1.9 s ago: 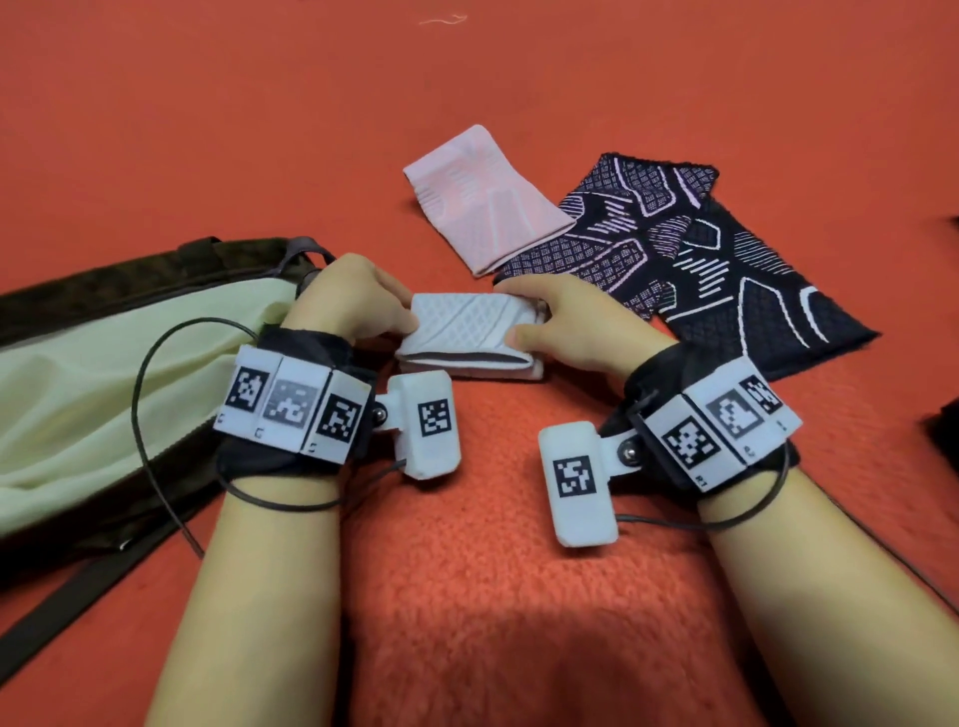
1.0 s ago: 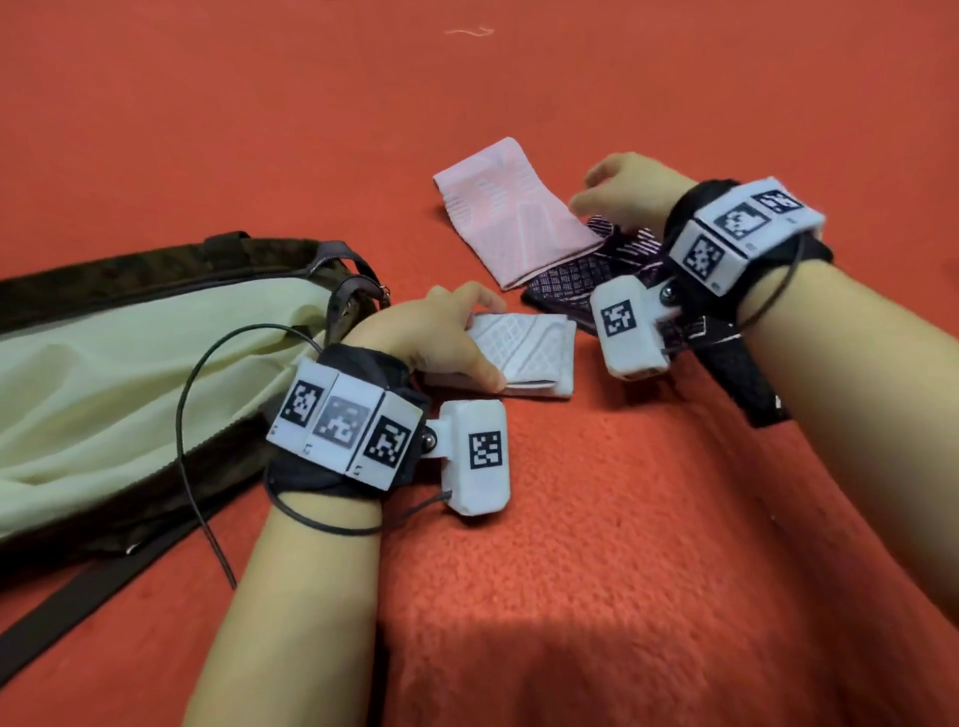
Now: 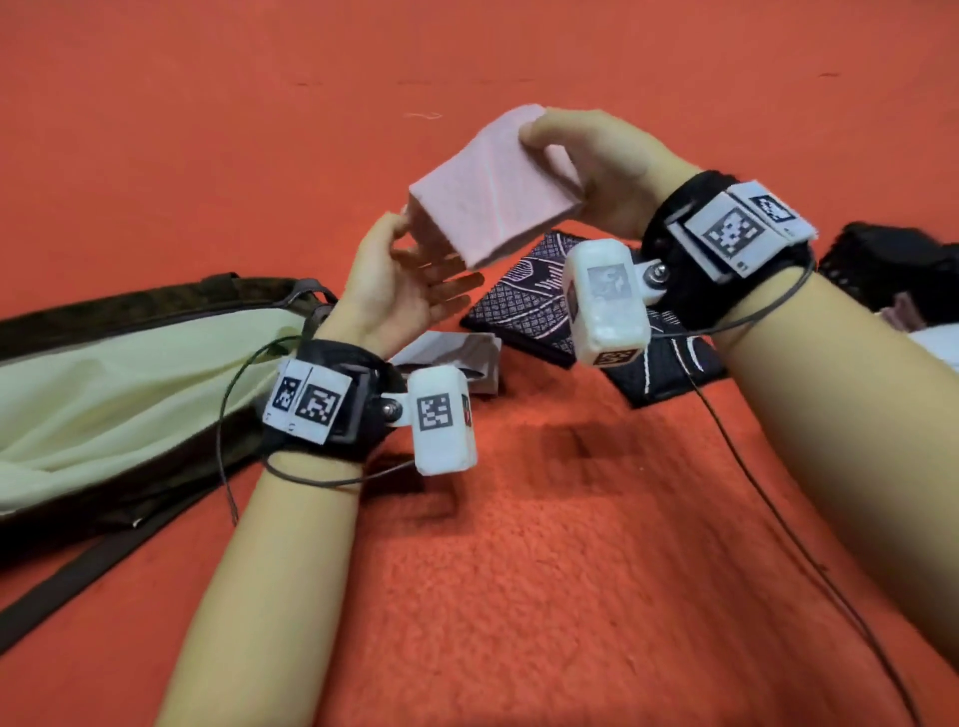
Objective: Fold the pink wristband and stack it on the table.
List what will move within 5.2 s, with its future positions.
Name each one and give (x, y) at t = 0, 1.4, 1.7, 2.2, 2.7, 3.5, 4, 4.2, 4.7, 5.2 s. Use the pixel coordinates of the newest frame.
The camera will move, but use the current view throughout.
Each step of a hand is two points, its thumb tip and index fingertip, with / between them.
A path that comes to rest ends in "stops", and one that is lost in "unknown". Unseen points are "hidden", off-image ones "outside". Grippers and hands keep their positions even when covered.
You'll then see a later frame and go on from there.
pink wristband: (491, 187) (521, 456) (528, 469) (511, 470) (495, 462) (572, 473) (566, 468) (572, 468) (527, 487) (510, 488)
left hand: (427, 227)/(461, 245) (403, 415)/(416, 425) (414, 431)/(411, 429) (395, 483)/(374, 475) (458, 436)/(448, 438) (564, 475)/(553, 462) (537, 525)/(540, 425) (563, 512)/(546, 419) (491, 471)/(529, 436) (494, 427)/(473, 441)
right hand: (519, 140)/(507, 144) (650, 450)/(668, 444) (656, 452)/(671, 456) (617, 478)/(632, 453) (487, 529)/(467, 458) (603, 488)/(634, 436) (615, 483)/(627, 440) (612, 479)/(606, 453) (530, 450)/(552, 446) (502, 489)/(485, 463)

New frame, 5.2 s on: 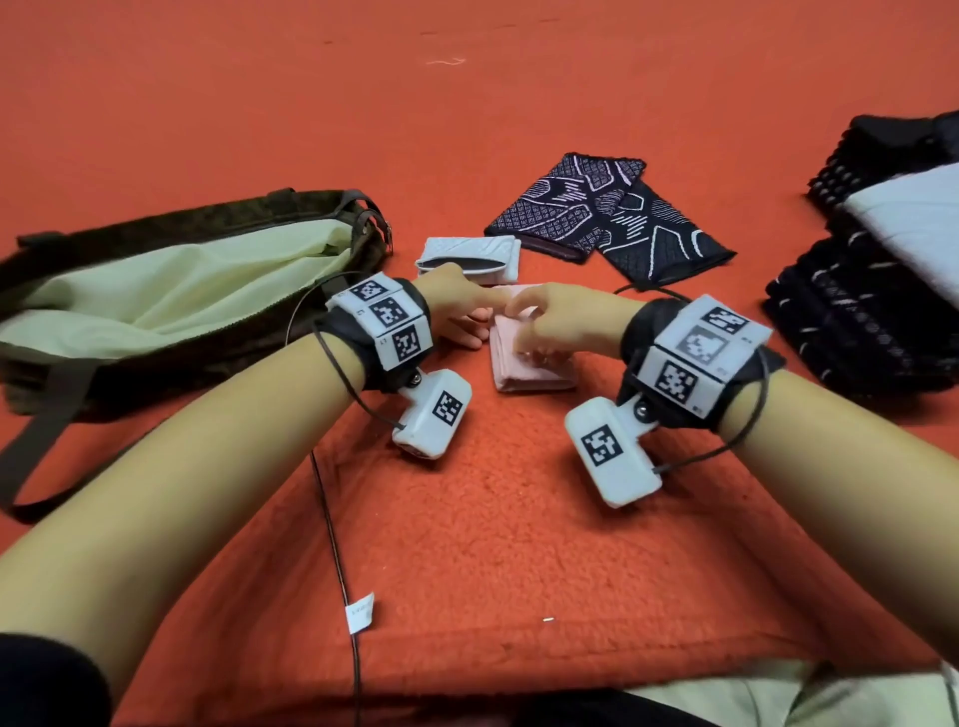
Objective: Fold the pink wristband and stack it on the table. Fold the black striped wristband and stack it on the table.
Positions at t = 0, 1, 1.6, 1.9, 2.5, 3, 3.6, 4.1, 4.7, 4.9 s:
pink wristband: (527, 348) (566, 244) (497, 183) (466, 229) (467, 242) (480, 249) (466, 235) stops
black wristband with purple pattern: (568, 202) (568, 202) (568, 202) (568, 202) (568, 202) (568, 202) (568, 202) (588, 194) (597, 177) (626, 140)
left hand: (514, 303)/(496, 315) (501, 256)/(502, 262) (444, 197)/(437, 214) (420, 234)/(420, 235) (449, 242)/(427, 198) (473, 278)/(452, 233) (494, 199)/(501, 198) (572, 203)/(563, 217) (569, 185)/(536, 186) (569, 129)/(549, 150)
right hand: (521, 346)/(506, 332) (593, 243)/(590, 242) (525, 198)/(527, 204) (489, 234)/(506, 233) (494, 252)/(496, 217) (491, 277)/(499, 231) (538, 220)/(524, 217) (612, 221)/(621, 230) (617, 147)/(618, 142) (650, 82)/(641, 89)

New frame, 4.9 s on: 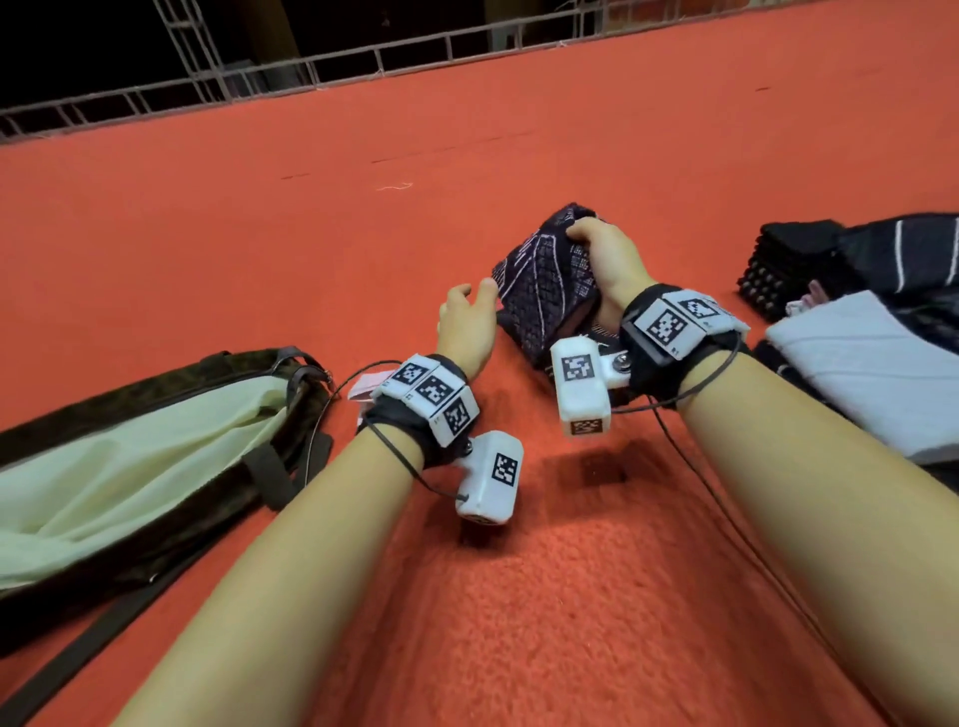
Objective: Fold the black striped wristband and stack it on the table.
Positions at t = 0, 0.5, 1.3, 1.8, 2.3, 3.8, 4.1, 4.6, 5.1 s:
black wristband with purple pattern: (545, 282) (535, 325) (468, 395) (495, 497) (477, 533) (490, 535) (446, 545) (426, 541) (468, 537)
left hand: (491, 274)/(479, 287) (413, 225)/(464, 258) (285, 221)/(390, 281) (408, 469)/(414, 471) (375, 497)/(371, 506) (491, 478)/(499, 488) (384, 486)/(373, 498) (384, 472)/(366, 491) (449, 450)/(449, 465)
right hand: (557, 233)/(549, 240) (582, 238)/(570, 255) (560, 406)/(563, 402) (577, 443)/(575, 431) (583, 470)/(595, 462) (580, 462)/(584, 450) (491, 455)/(505, 455) (452, 488)/(457, 486) (470, 542)/(461, 459)

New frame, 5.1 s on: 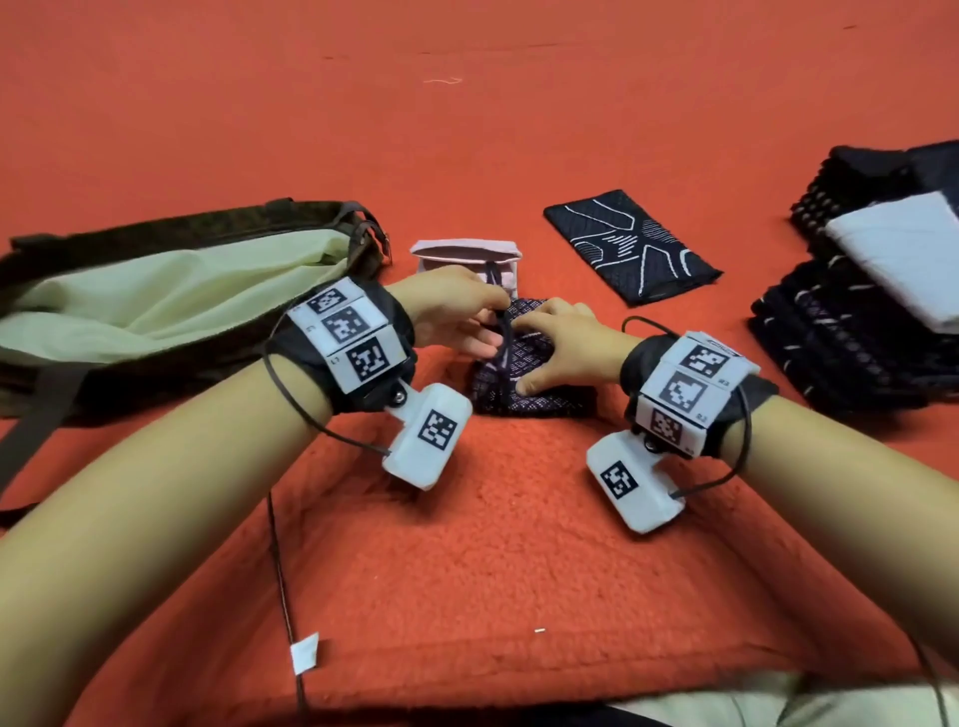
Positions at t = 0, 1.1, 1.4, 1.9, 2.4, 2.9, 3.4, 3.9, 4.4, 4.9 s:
black wristband with purple pattern: (527, 364) (546, 357) (546, 363) (503, 216) (470, 225) (469, 239) (478, 245) (488, 240) (473, 239) (473, 239)
black wristband with white stripes: (629, 246) (629, 246) (629, 246) (629, 246) (629, 246) (629, 246) (629, 246) (629, 246) (629, 246) (648, 239)
left hand: (508, 303)/(509, 313) (566, 301)/(539, 305) (564, 300)/(517, 308) (466, 158)/(461, 190) (425, 229)/(419, 239) (424, 234)/(402, 213) (473, 250)/(450, 224) (476, 247)/(456, 221) (616, 230)/(615, 245) (609, 213)/(607, 221)
right hand: (513, 389)/(509, 324) (554, 382)/(583, 336) (555, 381)/(569, 339) (551, 225)/(555, 219) (508, 221)/(517, 213) (511, 231)/(515, 223) (499, 234)/(498, 216) (545, 224)/(542, 217) (681, 253)/(688, 243) (685, 272)/(686, 247)

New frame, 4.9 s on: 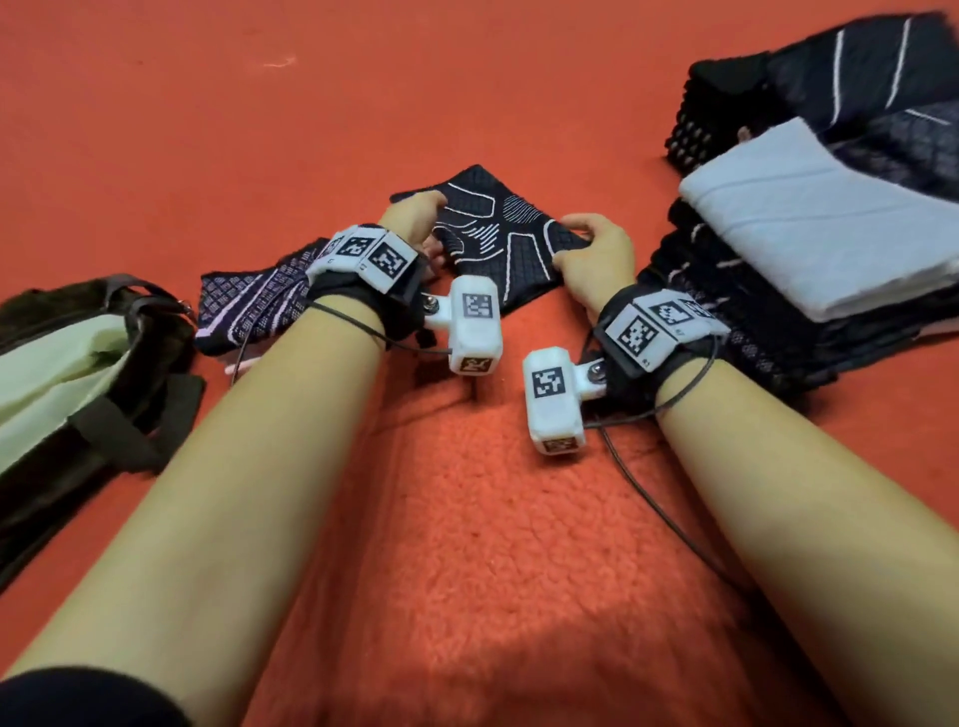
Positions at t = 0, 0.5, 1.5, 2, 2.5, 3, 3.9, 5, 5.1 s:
black wristband with white stripes: (491, 235) (473, 206) (365, 370) (390, 426) (335, 439) (332, 436) (398, 419) (377, 421) (359, 411)
left hand: (452, 204)/(448, 218) (424, 197)/(428, 184) (239, 375)/(232, 415) (288, 400)/(272, 414) (285, 429)/(263, 437) (286, 401)/(272, 419) (427, 370)/(432, 391) (410, 301)/(381, 328) (391, 291)/(371, 309)
right hand: (556, 255)/(552, 223) (563, 252)/(552, 215) (496, 279)/(489, 239) (509, 368)/(515, 362) (362, 372)/(377, 381) (374, 425)/(361, 389) (419, 417)/(443, 318) (437, 436)/(433, 416) (434, 415)/(432, 414)

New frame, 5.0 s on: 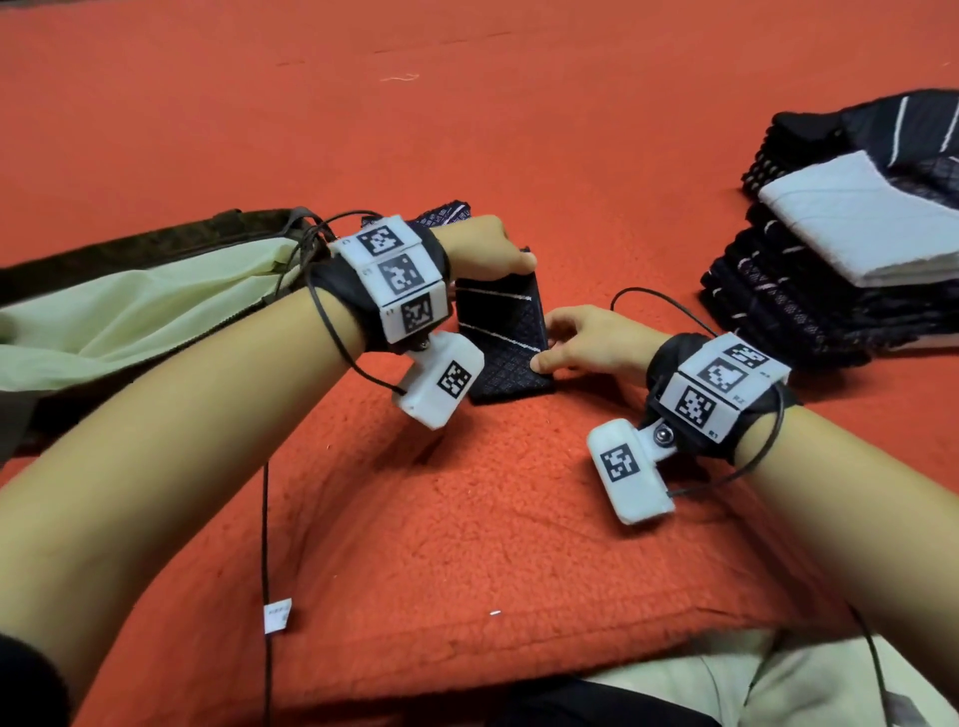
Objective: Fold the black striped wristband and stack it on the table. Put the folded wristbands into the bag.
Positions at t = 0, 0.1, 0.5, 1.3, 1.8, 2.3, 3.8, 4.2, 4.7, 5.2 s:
white wristband: hidden hidden hidden (426, 298) (421, 299) (452, 312) hidden (321, 326) hidden hidden
pink wristband: (426, 281) (426, 281) (426, 281) (426, 281) (418, 284) (447, 295) (407, 314) (285, 268) (183, 280) (287, 249)
black wristband with purple pattern: (439, 216) (439, 216) (439, 216) (439, 216) (395, 247) (423, 254) hidden (154, 260) (90, 298) (200, 265)
black wristband with white stripes: (502, 330) (494, 316) (464, 245) (415, 223) (418, 234) (443, 240) (454, 258) (365, 228) (244, 228) (358, 210)
olive bag with pale green lining: (135, 322) (135, 322) (135, 322) (135, 322) (135, 322) (135, 322) (135, 322) (44, 321) (75, 326) (104, 327)
left hand: (532, 254)/(504, 272) (523, 242)/(504, 253) (427, 185)/(427, 193) (369, 206)/(363, 212) (375, 227)/(374, 257) (403, 244)/(412, 269) (309, 225)/(299, 254) (255, 336)/(235, 303) (54, 323)/(51, 312) (187, 326)/(184, 331)
right hand: (529, 366)/(531, 346) (530, 348)/(533, 343) (507, 257)/(507, 252) (448, 197)/(463, 204) (436, 214)/(457, 242) (475, 230)/(477, 245) (444, 256)/(448, 273) (363, 219)/(333, 234) (237, 227)/(230, 246) (349, 213)/(336, 233)

